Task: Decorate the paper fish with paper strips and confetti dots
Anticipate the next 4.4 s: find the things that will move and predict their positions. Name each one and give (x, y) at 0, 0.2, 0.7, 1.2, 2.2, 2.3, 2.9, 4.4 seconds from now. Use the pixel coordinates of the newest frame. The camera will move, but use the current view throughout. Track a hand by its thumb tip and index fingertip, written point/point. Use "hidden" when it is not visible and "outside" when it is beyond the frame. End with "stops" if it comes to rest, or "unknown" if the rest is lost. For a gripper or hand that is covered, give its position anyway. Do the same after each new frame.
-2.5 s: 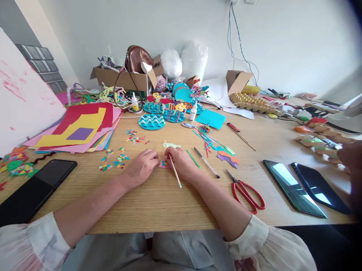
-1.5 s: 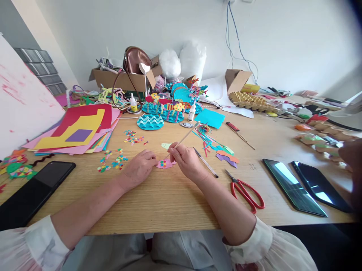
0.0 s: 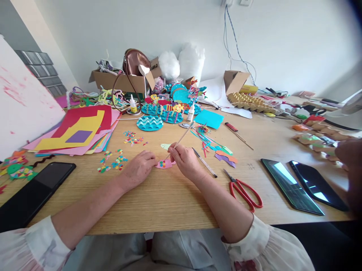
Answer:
thin wooden stick: (180, 141) (178, 141) (183, 141) (190, 151) (185, 159) (185, 159) (180, 161) (173, 167)
left hand: (154, 163)/(158, 167) (153, 163)/(158, 166) (151, 159)/(158, 161) (139, 150)/(138, 147) (162, 155)/(162, 151) (163, 154)/(162, 151) (167, 153)/(167, 150) (156, 166)/(160, 169)
right hand: (170, 148)/(169, 155) (168, 150)/(168, 157) (172, 146)/(171, 155) (172, 147)/(169, 147) (168, 153)/(169, 147) (169, 153)/(169, 147) (172, 153)/(169, 149) (169, 160)/(165, 159)

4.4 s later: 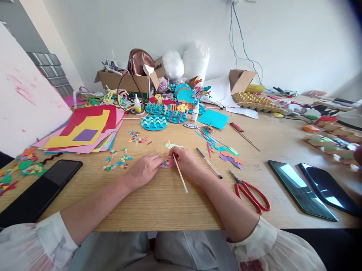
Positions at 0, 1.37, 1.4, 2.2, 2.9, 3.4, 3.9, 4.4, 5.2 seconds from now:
thin wooden stick: (178, 166) (174, 166) (174, 166) (186, 139) (183, 140) stops
right hand: (173, 160)/(169, 158) (173, 158)/(168, 156) (173, 157)/(168, 156) (175, 147)/(174, 155) stops

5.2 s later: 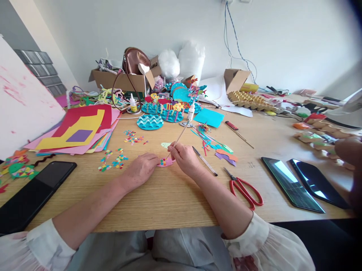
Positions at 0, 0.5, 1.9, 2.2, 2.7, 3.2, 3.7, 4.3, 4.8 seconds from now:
thin wooden stick: (178, 140) (179, 140) (195, 136) (196, 135) (200, 133) (199, 134) stops
left hand: (157, 163)/(160, 166) (157, 164)/(160, 166) (122, 142)/(124, 141) (120, 162)/(122, 162) (117, 166)/(119, 166) (113, 161)/(113, 164) (119, 160)/(122, 161) (119, 164)/(121, 165) (96, 167)/(98, 171)
right hand: (169, 147)/(170, 154) (169, 146)/(170, 154) (178, 141)/(176, 152) (180, 141)/(177, 149) (183, 139)/(180, 146) (183, 139)/(180, 147) (182, 140)/(180, 149) stops

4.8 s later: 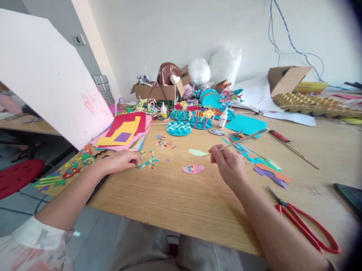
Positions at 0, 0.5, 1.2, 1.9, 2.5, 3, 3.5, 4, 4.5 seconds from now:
thin wooden stick: (234, 144) (233, 144) (234, 143) (233, 144) (233, 144) (232, 143) (235, 152) (217, 166) (209, 169)
small paper confetti dot: hidden hidden hidden hidden hidden hidden (147, 143) (189, 148) (194, 154)
left hand: (134, 164)/(135, 167) (150, 167)/(151, 169) (150, 166)/(150, 169) (149, 163)/(148, 167) (151, 166)/(151, 168) (151, 166)/(151, 170) (149, 145)/(145, 145) (192, 152)/(188, 149) (196, 159)/(195, 156)
right hand: (213, 149)/(211, 159) (214, 148)/(212, 159) (214, 149)/(213, 161) (214, 148)/(212, 160) (213, 149)/(212, 161) (213, 149)/(213, 161) (212, 149)/(205, 152) (201, 157)/(200, 154) (197, 159)/(194, 157)

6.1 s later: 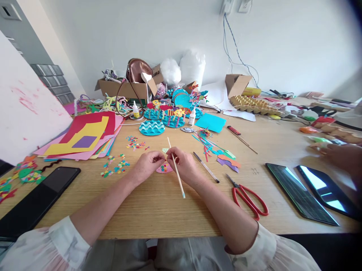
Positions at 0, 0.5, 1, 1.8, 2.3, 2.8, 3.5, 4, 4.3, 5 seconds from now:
thin wooden stick: (176, 167) (175, 169) (178, 172) (173, 172) (173, 172) (172, 172) (187, 143) (181, 145) stops
small paper confetti dot: (166, 157) (166, 158) (167, 162) (165, 165) (166, 165) (166, 165) (166, 166) hidden hidden hidden
left hand: (167, 161)/(166, 163) (167, 161)/(168, 164) (154, 169)/(158, 171) stops
right hand: (170, 160)/(166, 156) (168, 161)/(165, 160) (173, 164)/(168, 164) (170, 165)/(165, 165) (169, 165)/(165, 164) (169, 165)/(165, 163) (175, 149)/(172, 159) (170, 153)/(171, 163) stops

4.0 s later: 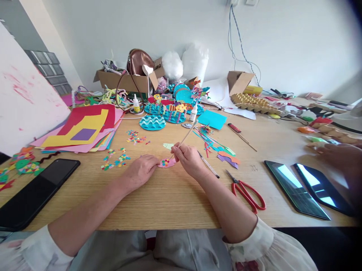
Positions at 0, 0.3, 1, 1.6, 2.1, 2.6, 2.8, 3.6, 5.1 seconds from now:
thin wooden stick: (183, 140) (181, 141) (184, 140) (184, 140) (182, 141) (182, 141) (189, 138) (204, 144) (199, 143)
left hand: (155, 165)/(160, 166) (156, 165)/(160, 166) (156, 165)/(160, 166) (157, 166)/(160, 169) (157, 166)/(160, 169) (157, 166)/(161, 169) (157, 166)/(161, 169) (122, 160)/(123, 162) (125, 155)/(127, 158)
right hand: (173, 147)/(173, 157) (172, 147)/(173, 159) (173, 147)/(175, 158) (173, 147)/(174, 157) (172, 148)/(173, 157) (172, 147)/(173, 157) (177, 144)/(175, 154) (185, 140)/(180, 142) (183, 141)/(178, 146)

